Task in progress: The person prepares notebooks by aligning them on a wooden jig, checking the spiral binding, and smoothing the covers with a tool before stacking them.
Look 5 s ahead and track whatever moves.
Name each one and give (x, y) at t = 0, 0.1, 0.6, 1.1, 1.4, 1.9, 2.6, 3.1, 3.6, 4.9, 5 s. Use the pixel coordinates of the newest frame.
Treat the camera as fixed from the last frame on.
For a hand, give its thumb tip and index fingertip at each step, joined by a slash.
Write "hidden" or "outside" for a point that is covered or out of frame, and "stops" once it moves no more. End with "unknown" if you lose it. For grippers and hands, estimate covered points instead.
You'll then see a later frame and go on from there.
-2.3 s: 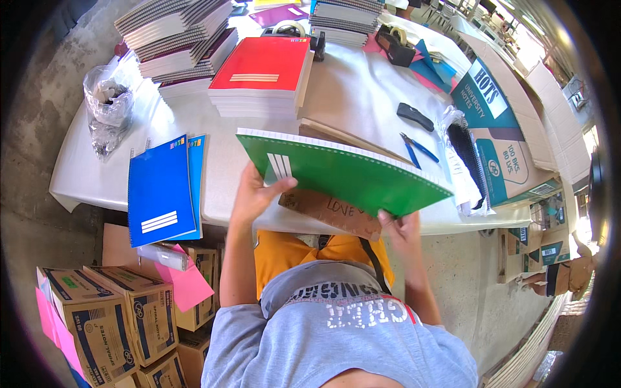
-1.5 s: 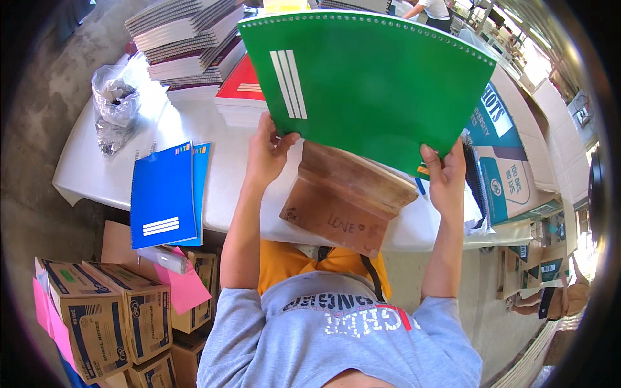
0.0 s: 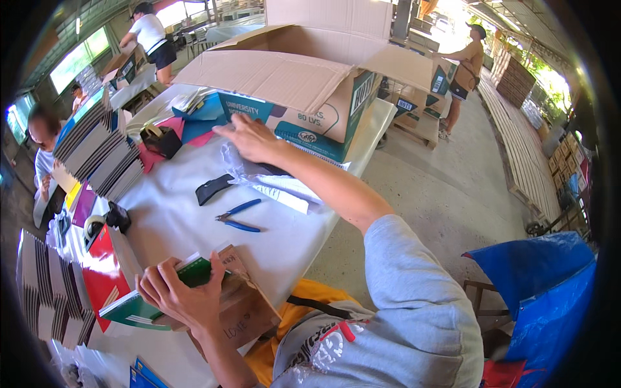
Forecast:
green notebook: (160, 294) (160, 293) (161, 308) (160, 302) (161, 303) (161, 306) (162, 305) (163, 307) (159, 306) (166, 299) (164, 297)
black rubber pad: (214, 188) (214, 188) (214, 188) (214, 188) (214, 188) (213, 184) (243, 213) (264, 201) (258, 225) (213, 218) (158, 250)
black spiral coil: hidden (303, 151) (223, 237) (235, 237) (253, 242) (232, 258) (225, 245) (244, 235) (223, 252) (205, 247) (191, 249)
left hand: (207, 257)/(174, 265) (212, 255)/(180, 262) (218, 260)/(190, 272) (222, 257)/(187, 265) (204, 269)/(168, 277) (213, 280)/(178, 287) (208, 272)/(174, 285) (205, 272)/(173, 285) (204, 274)/(153, 271) (165, 292)/(133, 304) (164, 293)/(133, 304)
right hand: (228, 139)/(218, 130) (218, 153)/(201, 140) (228, 236)/(210, 236) (235, 249)/(219, 246) (222, 239)/(207, 232) (219, 183)/(212, 180) (216, 237)/(203, 240) (206, 228)/(201, 235) (202, 233)/(196, 241) (163, 240)/(158, 244) (165, 248)/(155, 257)

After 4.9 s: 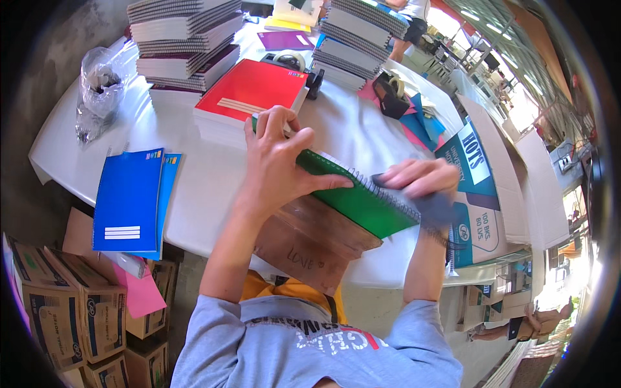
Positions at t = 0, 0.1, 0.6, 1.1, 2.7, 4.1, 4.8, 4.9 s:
green notebook: (335, 186) (335, 182) (335, 190) (332, 190) (289, 175) (125, 200) stops
red notebook: (252, 91) (252, 91) (252, 91) (252, 91) (252, 91) (252, 91) (269, 95) (268, 96)
black rubber pad: (422, 202) (361, 154) (365, 131) (336, 152) (393, 156) stops
blue-handled pliers: hidden hidden hidden hidden (370, 273) (376, 196) (389, 201) (391, 201)
black spiral coil: (408, 209) (400, 196) (370, 188) (362, 184) (349, 197) (91, 201) stops
left hand: (340, 181)/(303, 146) (336, 180)/(301, 146) (322, 171)/(287, 136) (310, 156)/(261, 107) (311, 239)/(337, 223) (90, 223)/(76, 226) (233, 125)/(217, 105) (237, 127)/(216, 106)
right hand: (390, 163)/(381, 158) (381, 166)/(370, 159) (351, 139)/(343, 130) (334, 130)/(322, 112) (342, 282)/(357, 254) (377, 199)/(381, 188) (302, 96)/(294, 103) (301, 100)/(294, 106)

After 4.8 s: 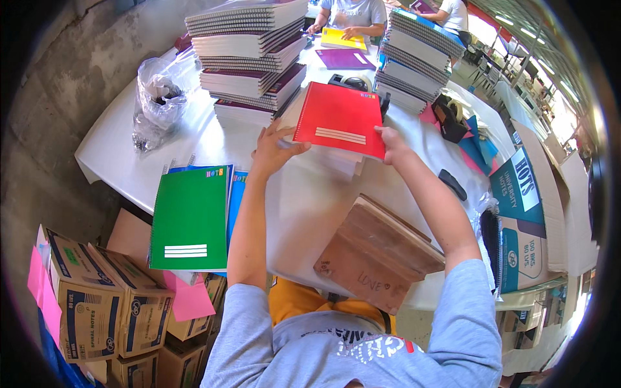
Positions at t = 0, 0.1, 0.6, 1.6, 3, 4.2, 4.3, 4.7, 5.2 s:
red notebook: (340, 119) (339, 121) (341, 115) (338, 76) (439, 206) (427, 218) (427, 218) (405, 210) (406, 212)
black spiral coil: hidden hidden hidden hidden hidden hidden hidden (506, 241) (485, 247)
left hand: (308, 149)/(289, 127) (312, 151)/(287, 127) (308, 143)/(292, 122) (285, 117)/(265, 103) (338, 212)/(335, 187) (364, 205)/(344, 174) (432, 237)/(426, 191) (459, 242)/(456, 219) (458, 252)/(453, 234)
right hand: (371, 121)/(362, 127) (371, 126)/(363, 131) (361, 121)/(363, 111) (356, 113)/(391, 81) (460, 268)/(478, 253) (482, 225)/(488, 216) (485, 225)/(490, 215) (505, 232)/(504, 210) (478, 247)/(480, 234)

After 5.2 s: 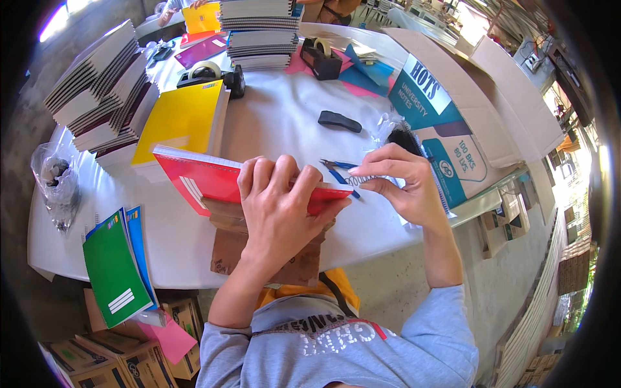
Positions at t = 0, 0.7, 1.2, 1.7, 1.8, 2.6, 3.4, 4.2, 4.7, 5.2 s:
red notebook: (243, 186) (241, 192) (235, 192) (275, 204) (267, 203) (242, 191) (256, 196) (246, 198) (235, 196) (255, 192)
black rubber pad: (340, 121) (340, 121) (330, 120) (335, 217) (345, 221) (292, 200) (268, 147) (287, 190) (275, 174) (280, 140)
black spiral coil: (374, 180) (380, 196) (387, 210) (377, 243) (386, 237) (354, 232) (294, 198) (355, 204) (319, 199) (309, 184)
left hand: (340, 200)/(315, 184) (323, 198)/(285, 184) (327, 216)/(291, 198) (314, 220)/(281, 205) (309, 214)/(273, 205) (299, 204)/(254, 190) (293, 200)/(235, 137) (258, 193)/(217, 189) (264, 196)/(223, 190) (250, 186)/(206, 169)
right hand: (366, 183)/(356, 168) (367, 179)/(350, 177) (344, 129)/(342, 122) (350, 210)/(328, 198) (345, 211)/(329, 201) (335, 183)/(318, 172) (299, 172)/(291, 164) (305, 185)/(279, 174) (287, 170)/(273, 161) (272, 152)/(255, 146)

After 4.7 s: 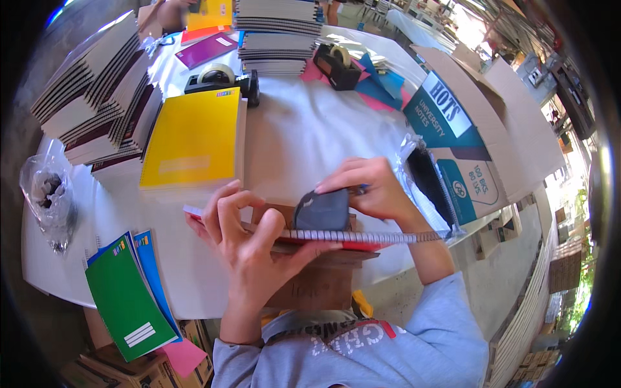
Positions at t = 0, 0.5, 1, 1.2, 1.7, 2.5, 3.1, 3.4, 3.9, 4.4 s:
red notebook: (286, 238) (313, 229) (309, 214) (310, 209) (307, 215) (268, 234) (270, 230) (273, 231) (99, 271) (117, 300)
black rubber pad: (323, 210) (341, 178) (335, 161) (307, 139) (299, 131) (336, 145) stops
blue-handled pliers: (365, 189) (365, 189) hidden hidden hidden (402, 215) (360, 308) (346, 314) (391, 208) (372, 197)
black spiral coil: (369, 237) (361, 232) (330, 215) (326, 210) (319, 214) (345, 253) (347, 251) (350, 245) (66, 311) (100, 328)
left hand: (321, 238)/(276, 233) (302, 226)/(255, 211) (279, 205)/(207, 179) (277, 206)/(199, 175) (245, 192)/(214, 186) (328, 284)/(325, 280) (316, 288)/(333, 273) (320, 286)/(333, 278) (106, 349)/(101, 348) (114, 284)/(92, 283)
right hand: (339, 208)/(326, 199) (334, 195)/(321, 192) (289, 178)/(262, 169) (276, 175)/(248, 169) (322, 135)/(307, 131) (390, 228)/(392, 208) (350, 314)/(350, 291) (352, 309)/(332, 300) (386, 211)/(389, 191) (339, 175)/(337, 155)

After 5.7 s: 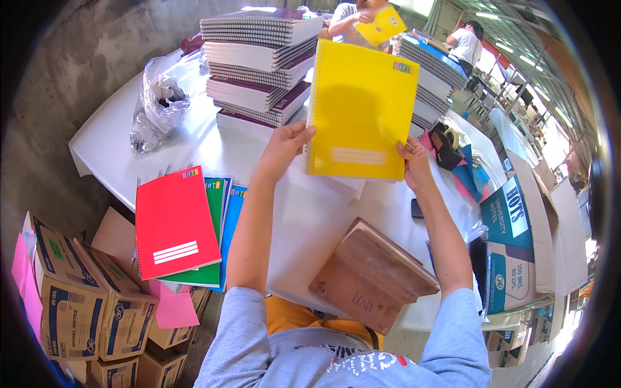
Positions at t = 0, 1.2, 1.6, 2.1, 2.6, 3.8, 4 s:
yellow notebook: (361, 112) (414, 180) (370, 298) (370, 268) (426, 185) (405, 234) (408, 243)
left hand: (314, 131)/(314, 127) (330, 214)/(325, 192) (326, 272)/(328, 247) (323, 271)/(322, 261) (345, 214)/(340, 193) (454, 275)/(448, 237) (459, 275)/(449, 256)
right hand: (396, 145)/(394, 135) (481, 247)/(500, 216) (410, 310)/(426, 290) (396, 307)/(412, 292) (462, 243)/(474, 234) (487, 248)/(486, 245) (501, 247)/(504, 222)

